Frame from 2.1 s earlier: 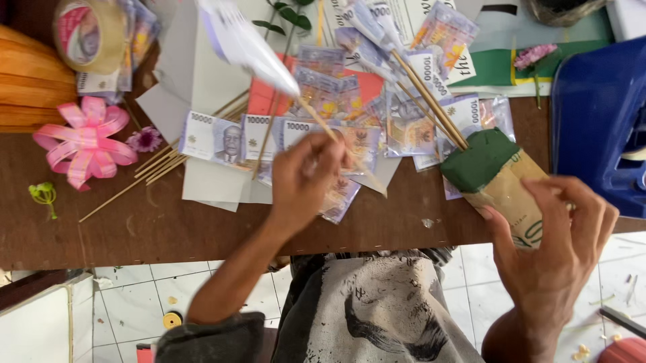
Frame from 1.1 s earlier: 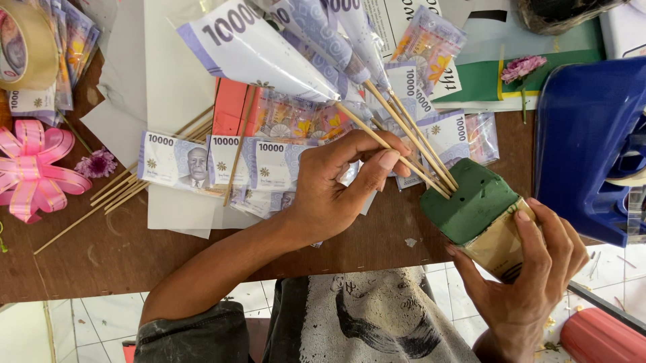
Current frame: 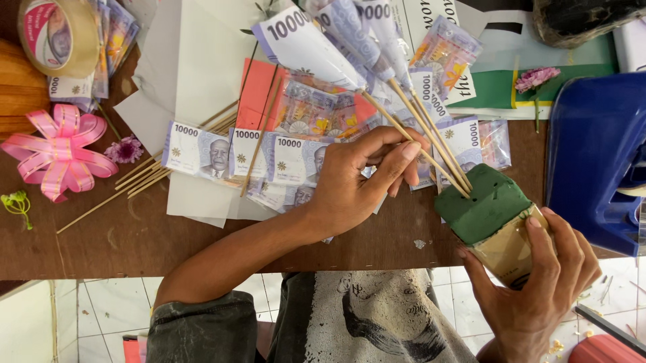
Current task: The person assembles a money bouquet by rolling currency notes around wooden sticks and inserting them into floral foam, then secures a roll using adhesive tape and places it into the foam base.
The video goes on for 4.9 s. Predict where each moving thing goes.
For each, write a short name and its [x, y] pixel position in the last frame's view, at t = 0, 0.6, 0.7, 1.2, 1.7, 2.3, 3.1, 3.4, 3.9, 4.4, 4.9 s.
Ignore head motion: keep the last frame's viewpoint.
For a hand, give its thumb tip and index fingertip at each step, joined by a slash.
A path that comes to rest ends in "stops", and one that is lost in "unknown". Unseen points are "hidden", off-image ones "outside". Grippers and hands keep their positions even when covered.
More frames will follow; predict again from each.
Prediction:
green floral foam block in paper sleeve: [495, 222] [496, 224] [497, 224] [509, 230] [508, 233] [509, 235] [498, 232] [497, 233] [495, 233] stops
rolled banknote cone on a stick: [328, 63] [341, 61] [341, 56] [332, 67] [325, 74] [334, 90] [340, 90] [344, 93] [348, 95] [352, 99] [351, 100]
left hand: [410, 150]/[422, 155] [418, 156]/[430, 162] [422, 161]/[425, 176] [406, 139]/[403, 151] [404, 152]/[405, 163] [408, 158]/[404, 173] [412, 160]/[408, 176] [415, 165]/[410, 178] [418, 167]/[412, 180] [418, 171]/[414, 182] [420, 173]/[415, 186]
right hand: [460, 243]/[532, 226] [460, 245]/[532, 225] [462, 246]/[534, 227] [471, 248]/[548, 244] [471, 249]/[541, 250] [469, 250]/[544, 250] [464, 248]/[533, 248] [463, 247]/[532, 247] [460, 249]/[528, 248] stops

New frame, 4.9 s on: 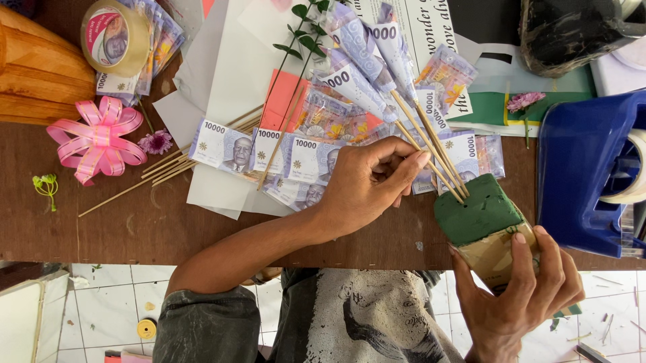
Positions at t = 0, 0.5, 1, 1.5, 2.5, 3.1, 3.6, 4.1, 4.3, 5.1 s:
green floral foam block in paper sleeve: [488, 229] [487, 232] [518, 267] [457, 271] [494, 269] [454, 85] [418, 19] [408, 21] [398, 16] [538, 52]
rolled banknote cone on a stick: [367, 99] [368, 101] [604, 78] [482, 88] [496, 78] [463, 147] [435, 207] [438, 193] [464, 181] [629, 90]
left hand: [424, 162]/[419, 176] [425, 165]/[419, 177] [454, 240]/[441, 241] [448, 215]/[423, 209] [432, 247]/[408, 234] [451, 160]/[456, 29] [422, 93]/[431, 8] [419, 88]/[421, 2] [411, 74]/outside [562, 125]/outside
right hand: [455, 244]/[517, 240] [455, 245]/[515, 243] [503, 299]/[569, 250] [450, 304]/[494, 248] [472, 295]/[544, 263] [468, 177]/[552, 114] [477, 179]/[518, 139] [490, 183]/[514, 154] [540, 253]/[580, 214] [573, 192]/[588, 163]

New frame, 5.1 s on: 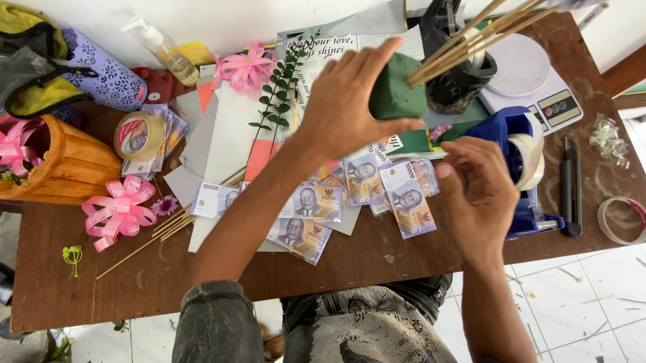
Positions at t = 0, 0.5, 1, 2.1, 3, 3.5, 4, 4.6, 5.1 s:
green floral foam block in paper sleeve: [394, 91] [393, 198] [395, 230] [394, 230] [426, 215] [434, 212] [446, 217] [443, 224] [440, 224]
rolled banknote cone on a stick: [451, 105] [509, 25] [489, 33] [485, 43] [368, 105] [360, 102] hidden hidden hidden
left hand: [425, 129]/[399, 42] [412, 203]/[400, 136] [385, 110]/[384, 87] [402, 98]/[409, 102] [288, 170]/[287, 158] [295, 90]/[290, 74] [340, 106]/[336, 120] [350, 124]/[328, 139] [345, 131]/[323, 145]
right hand: [440, 166]/[444, 147] [389, 233]/[423, 177] [394, 263]/[424, 204] [389, 264]/[419, 206] [410, 236]/[441, 198] [416, 233]/[454, 206] [429, 243]/[463, 223] [426, 250]/[458, 236] [424, 248]/[453, 237]

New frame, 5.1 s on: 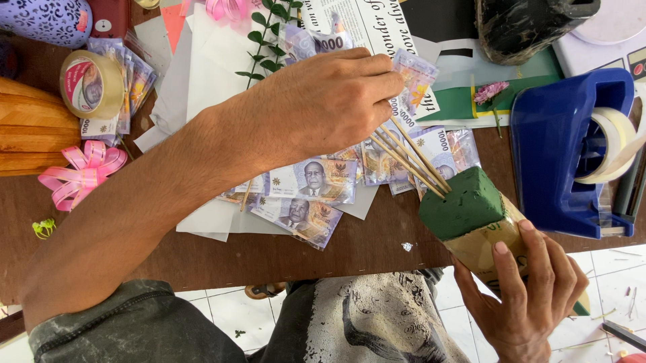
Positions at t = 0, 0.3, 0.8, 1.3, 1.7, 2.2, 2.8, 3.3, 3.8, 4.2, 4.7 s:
green floral foam block in paper sleeve: [480, 227] [478, 228] [487, 227] [485, 234] [485, 213] stops
rolled banknote cone on a stick: hidden hidden [339, 96] [349, 100] [392, 56] [398, 45] stops
short thick wooden stick: [254, 168] [254, 168] [254, 168] [255, 167] [255, 167] [255, 166] [247, 134] [326, 200] [371, 150] stops
long wooden skewer: hidden hidden hidden hidden hidden hidden hidden [177, 176] [200, 164] [186, 138] [193, 144]
left hand: [372, 101]/[341, 124] [372, 105]/[346, 126] [291, 24]/[289, 18] [311, 99]/[303, 93] [301, 129]/[304, 110] [254, 142]/[247, 143] [249, 141]/[248, 149] [317, 217]/[329, 207] [173, 177]/[176, 172] [154, 184]/[149, 170] [181, 194]/[177, 187]
right hand: [456, 252]/[499, 250] [454, 253]/[498, 249] [461, 253]/[516, 248] [457, 258]/[512, 253] [453, 226]/[503, 202] [375, 221]/[389, 199] [372, 226]/[384, 204] [349, 239]/[347, 227] [373, 199]/[383, 183] [379, 206]/[388, 194] [381, 207]/[388, 194]

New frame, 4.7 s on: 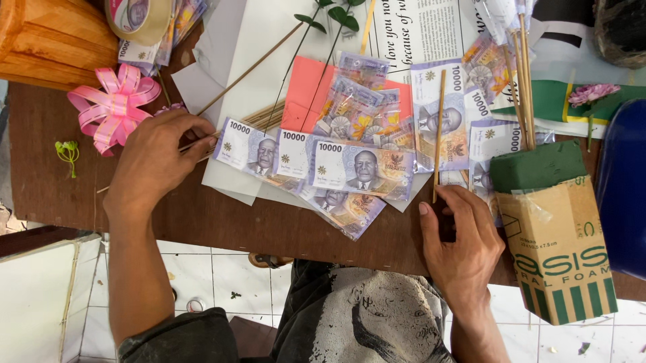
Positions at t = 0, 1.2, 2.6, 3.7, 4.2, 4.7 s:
long pale wooden skewer: [242, 126] [167, 98] [198, 98] [195, 108] stops
short pale wooden stick: hidden hidden [192, 104] [443, 194] [435, 185] [444, 181]
plastic-sleeved 10000 banknote: [362, 167] [362, 167] [362, 167] [359, 170] [348, 141] [364, 108]
plastic-sleeved 10000 banknote: hidden hidden hidden hidden [363, 160] [337, 235]
left hand: [210, 142]/[208, 134] [163, 130]/[164, 121] [181, 124]/[179, 129] [346, 174]/[349, 169] [321, 127]/[318, 123] [345, 97]/[341, 95]
right hand: [428, 202]/[439, 189] [428, 204]/[437, 192] [428, 207]/[438, 193] [446, 240]/[448, 240] [444, 231]/[449, 229] [448, 229]/[453, 224]

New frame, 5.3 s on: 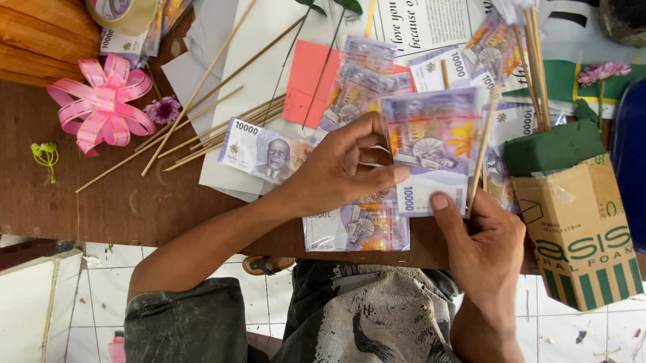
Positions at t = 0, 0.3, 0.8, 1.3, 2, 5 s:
short pale wooden stick: [481, 156] [484, 146] [392, 173] [391, 170] [395, 178] [419, 207]
plastic-sleeved 10000 banknote: [432, 151] [408, 143] [400, 157] [429, 151] stops
plastic-sleeved 10000 banknote: [271, 154] [271, 154] [240, 144] [272, 169] [275, 177] [274, 176]
left hand: [401, 179]/[401, 151] [368, 128]/[371, 114] [330, 151]/[338, 145] [374, 182]/[370, 160] [371, 189]/[369, 171] [363, 185]/[364, 180]
right hand: [440, 198]/[438, 192] [454, 185]/[458, 187] [421, 207]/[421, 192] [418, 201]/[412, 196] [423, 212]/[416, 205] [563, 255]/[555, 243]

